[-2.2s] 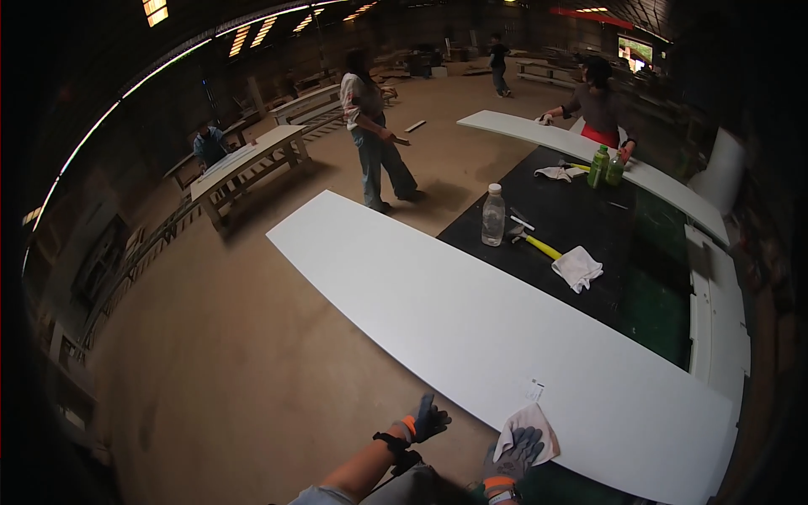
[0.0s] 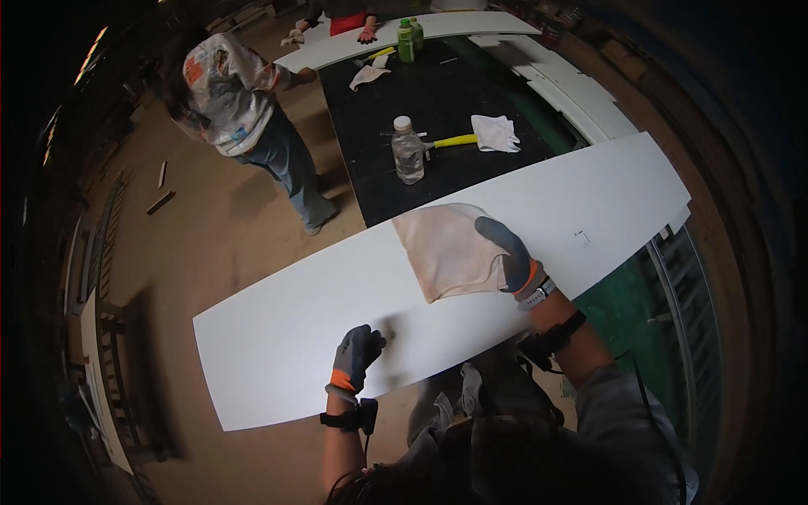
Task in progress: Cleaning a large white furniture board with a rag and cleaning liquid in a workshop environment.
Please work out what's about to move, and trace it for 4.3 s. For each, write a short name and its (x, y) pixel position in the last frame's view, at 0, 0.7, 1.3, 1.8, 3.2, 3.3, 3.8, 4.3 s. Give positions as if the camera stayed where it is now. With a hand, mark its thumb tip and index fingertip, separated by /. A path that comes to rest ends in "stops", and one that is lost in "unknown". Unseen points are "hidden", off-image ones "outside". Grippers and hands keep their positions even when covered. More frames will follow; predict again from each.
stained pinkish-beige rag: (448, 250) (463, 215) (448, 166) stops
clean white rag: (495, 134) (495, 134) (495, 134) (494, 125) (520, 142) (525, 157) (509, 189) (538, 275)
left hand: (372, 339)/(369, 335) (444, 222)/(441, 209) (480, 147)/(457, 137) (483, 126)/(463, 114) (453, 125)/(453, 134) (452, 139)/(451, 148) (487, 169)/(478, 180) (357, 306)/(370, 214)
right hand: (483, 222)/(454, 221) (487, 185)/(457, 189) (502, 144)/(521, 139) (494, 139)/(514, 134) (547, 131)/(512, 138) (556, 146)/(524, 160) (508, 163)/(505, 119) (497, 209)/(472, 185)

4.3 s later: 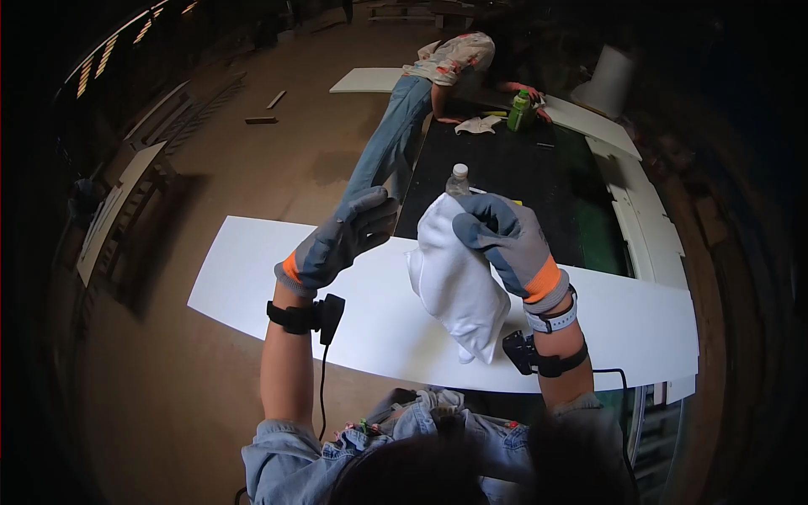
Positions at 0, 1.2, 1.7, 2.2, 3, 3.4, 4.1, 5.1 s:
clean white rag: (454, 280) (425, 316) (427, 233) (425, 258) (373, 247) (372, 292) (377, 234) (383, 237)
left hand: (332, 221)/(385, 195) (429, 265)/(439, 259) (439, 267)/(438, 237) (384, 234)/(397, 218) (396, 265)/(399, 267) (329, 258)/(342, 252) (373, 247)/(376, 235) (381, 252)/(379, 236)
right hand: (460, 229)/(455, 208) (432, 273)/(447, 251) (457, 249)/(453, 237) (428, 257)/(439, 227) (408, 261)/(404, 243) (405, 256)/(408, 242) (395, 255)/(396, 233) (402, 258)/(406, 232)

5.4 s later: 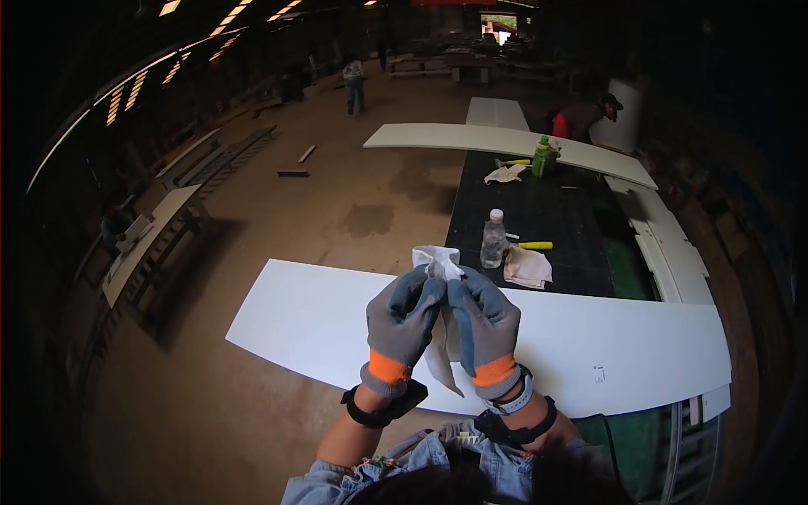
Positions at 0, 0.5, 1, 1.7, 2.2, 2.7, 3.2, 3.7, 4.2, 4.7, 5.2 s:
clean white rag: (438, 270) (442, 269) (430, 269) (468, 267) (486, 259) (489, 260) (495, 254) (397, 288) (237, 342) (144, 365) (133, 318)
left hand: (436, 286)/(431, 274) (442, 287)/(437, 275) (428, 287)/(424, 275) (461, 289)/(456, 275) (481, 285)/(472, 263) (485, 288)/(477, 266) (495, 280)/(484, 260) (409, 326)/(410, 301) (253, 376)/(251, 361) (140, 373)/(120, 361) (113, 341)/(107, 337)
right hand: (456, 289)/(456, 267) (459, 290)/(459, 269) (446, 290)/(446, 274) (477, 291)/(479, 274) (498, 286)/(502, 264) (500, 291)/(505, 266) (507, 284)/(510, 262) (414, 320)/(416, 287) (261, 365)/(252, 340) (145, 342)/(139, 343) (127, 296)/(123, 298)

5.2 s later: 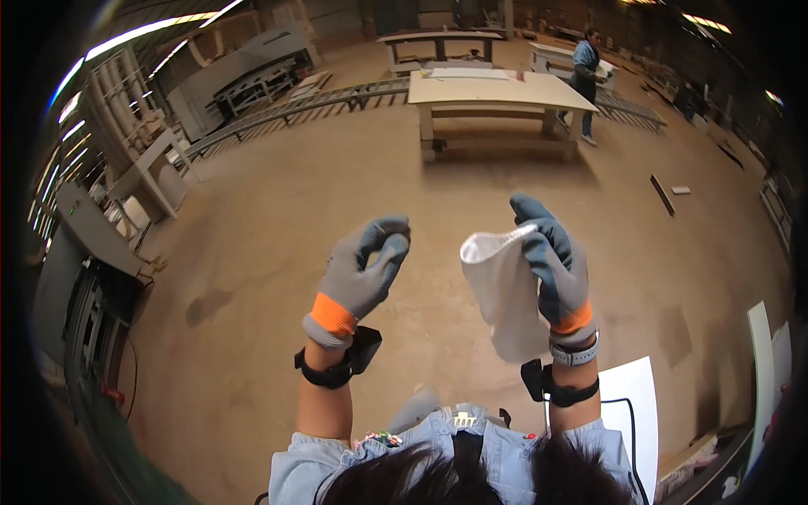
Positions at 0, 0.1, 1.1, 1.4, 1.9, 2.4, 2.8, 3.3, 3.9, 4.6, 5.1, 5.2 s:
clean white rag: (505, 290) (501, 247) (644, 252) (653, 288) (658, 322) (658, 270) (676, 228) (673, 251) (660, 257) (684, 213) (643, 263) (645, 274)
left hand: (412, 252)/(403, 221) (453, 259)/(440, 191) (632, 219)/(642, 214) (651, 287)/(677, 285) (669, 301)/(677, 303) (685, 270)/(689, 265) (707, 223)/(702, 214) (704, 196)/(701, 207) (688, 219)/(683, 225) (705, 211)/(697, 207) (685, 236)/(678, 265) (659, 264)/(656, 291)
right hand: (535, 245)/(520, 228) (541, 223)/(528, 207) (666, 276)/(677, 262) (660, 293)/(676, 293) (681, 322)/(693, 329) (697, 303)/(707, 302) (720, 296)/(726, 295) (656, 308)/(667, 293) (662, 344)/(662, 294) (693, 293)/(686, 271) (679, 271)/(671, 259) (681, 283)/(675, 272)

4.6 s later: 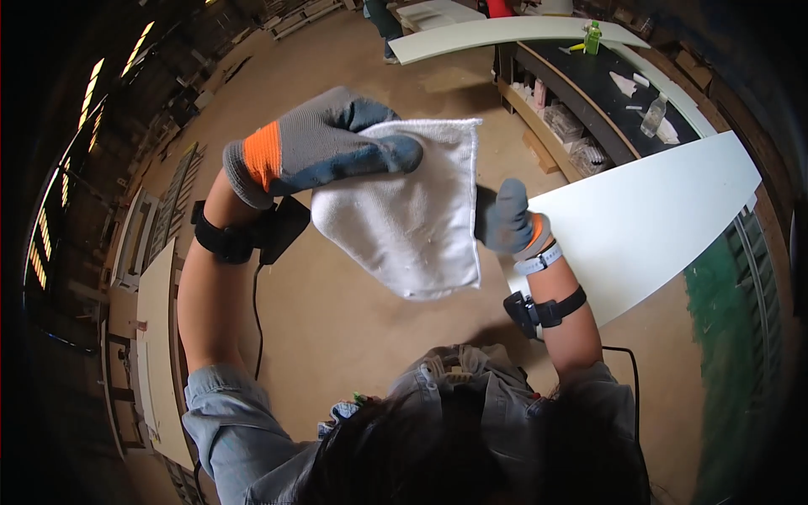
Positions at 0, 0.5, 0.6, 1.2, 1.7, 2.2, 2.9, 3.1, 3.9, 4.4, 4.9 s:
clean white rag: (407, 212) (434, 268) (443, 260) (444, 243) (456, 245) (442, 243) (487, 258) (466, 257) (504, 234) (508, 232) (552, 199)
left hand: (416, 162)/(388, 169) (372, 172)/(406, 187) (405, 219)/(434, 221) (379, 221)/(445, 240) (390, 213)/(439, 212) (398, 221)/(408, 212) (412, 192)/(418, 177) (411, 251)/(419, 233) (448, 207)/(444, 176) (451, 197)/(443, 167) (500, 153)/(508, 125)
right hand: (493, 187)/(440, 186) (452, 207)/(422, 212) (463, 200)/(435, 204) (474, 185)/(438, 192) (478, 193)/(447, 196) (462, 209)/(424, 208) (544, 199)/(530, 183) (526, 236)/(512, 220) (568, 220)/(556, 183) (586, 222)/(558, 185) (634, 217)/(611, 177)

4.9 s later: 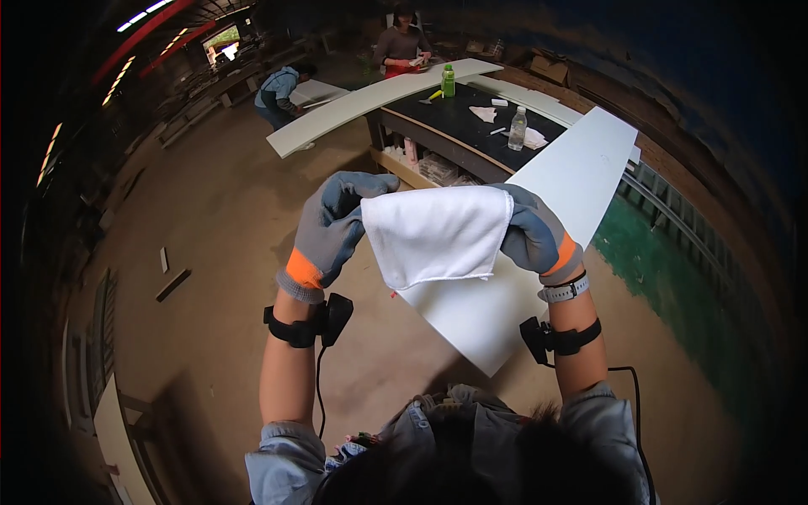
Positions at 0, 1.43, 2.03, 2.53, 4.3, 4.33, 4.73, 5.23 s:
clean white rag: (436, 235) (450, 310) (369, 289) (415, 264) (331, 281) (329, 281) (353, 283) (428, 290)
left hand: (381, 214)/(381, 188) (417, 320)/(423, 309) (325, 291)/(317, 274) (375, 258)/(346, 222) (274, 266)/(242, 220) (268, 265)/(231, 217) (318, 298)/(334, 272) (425, 262)/(434, 264)
right hand: (511, 220)/(480, 196) (486, 315)/(476, 307) (398, 274)/(396, 265) (445, 251)/(477, 222) (388, 224)/(375, 192) (388, 224)/(377, 189) (371, 235)/(380, 211) (406, 351)/(442, 279)

